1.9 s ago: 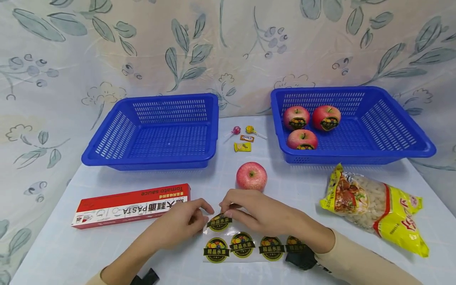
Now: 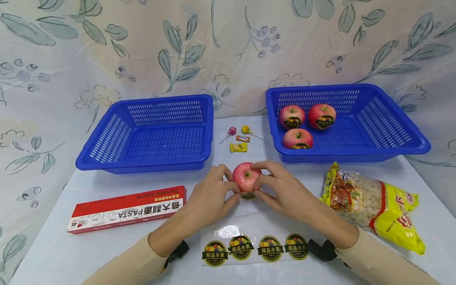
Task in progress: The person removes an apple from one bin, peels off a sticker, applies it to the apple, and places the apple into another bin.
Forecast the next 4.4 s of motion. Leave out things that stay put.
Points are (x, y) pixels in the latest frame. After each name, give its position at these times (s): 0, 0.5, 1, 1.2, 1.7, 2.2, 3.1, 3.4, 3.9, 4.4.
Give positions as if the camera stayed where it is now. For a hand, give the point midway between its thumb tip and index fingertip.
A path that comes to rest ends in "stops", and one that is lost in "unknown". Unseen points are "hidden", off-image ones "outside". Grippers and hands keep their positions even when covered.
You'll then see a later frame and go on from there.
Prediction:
red apple: (247, 178) (247, 176) (246, 176) (247, 176) (247, 177) (248, 176) (261, 181) (278, 181) (313, 151) (328, 121)
round black and gold fruit sticker: (248, 195) (248, 192) (247, 193) (248, 192) (248, 190) (249, 187) (265, 194) (284, 194) (319, 164) (333, 131)
left hand: (241, 197) (241, 192) (239, 192) (241, 190) (244, 185) (247, 179) (244, 168) (258, 160) (279, 149) (280, 140)
right hand: (259, 193) (259, 189) (257, 188) (256, 186) (255, 187) (253, 182) (264, 182) (281, 182) (317, 152) (333, 121)

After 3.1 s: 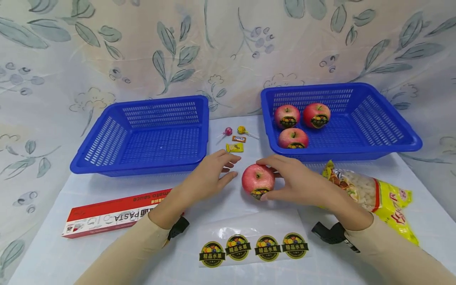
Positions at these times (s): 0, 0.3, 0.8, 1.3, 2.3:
red apple: (257, 180) (274, 180) (307, 150) (322, 120) (321, 133)
round black and gold fruit sticker: (261, 193) (279, 194) (313, 163) (327, 130) (325, 138)
left hand: (241, 168) (254, 160) (274, 148) (276, 139) (278, 146)
right hand: (260, 182) (276, 181) (312, 151) (327, 120) (325, 128)

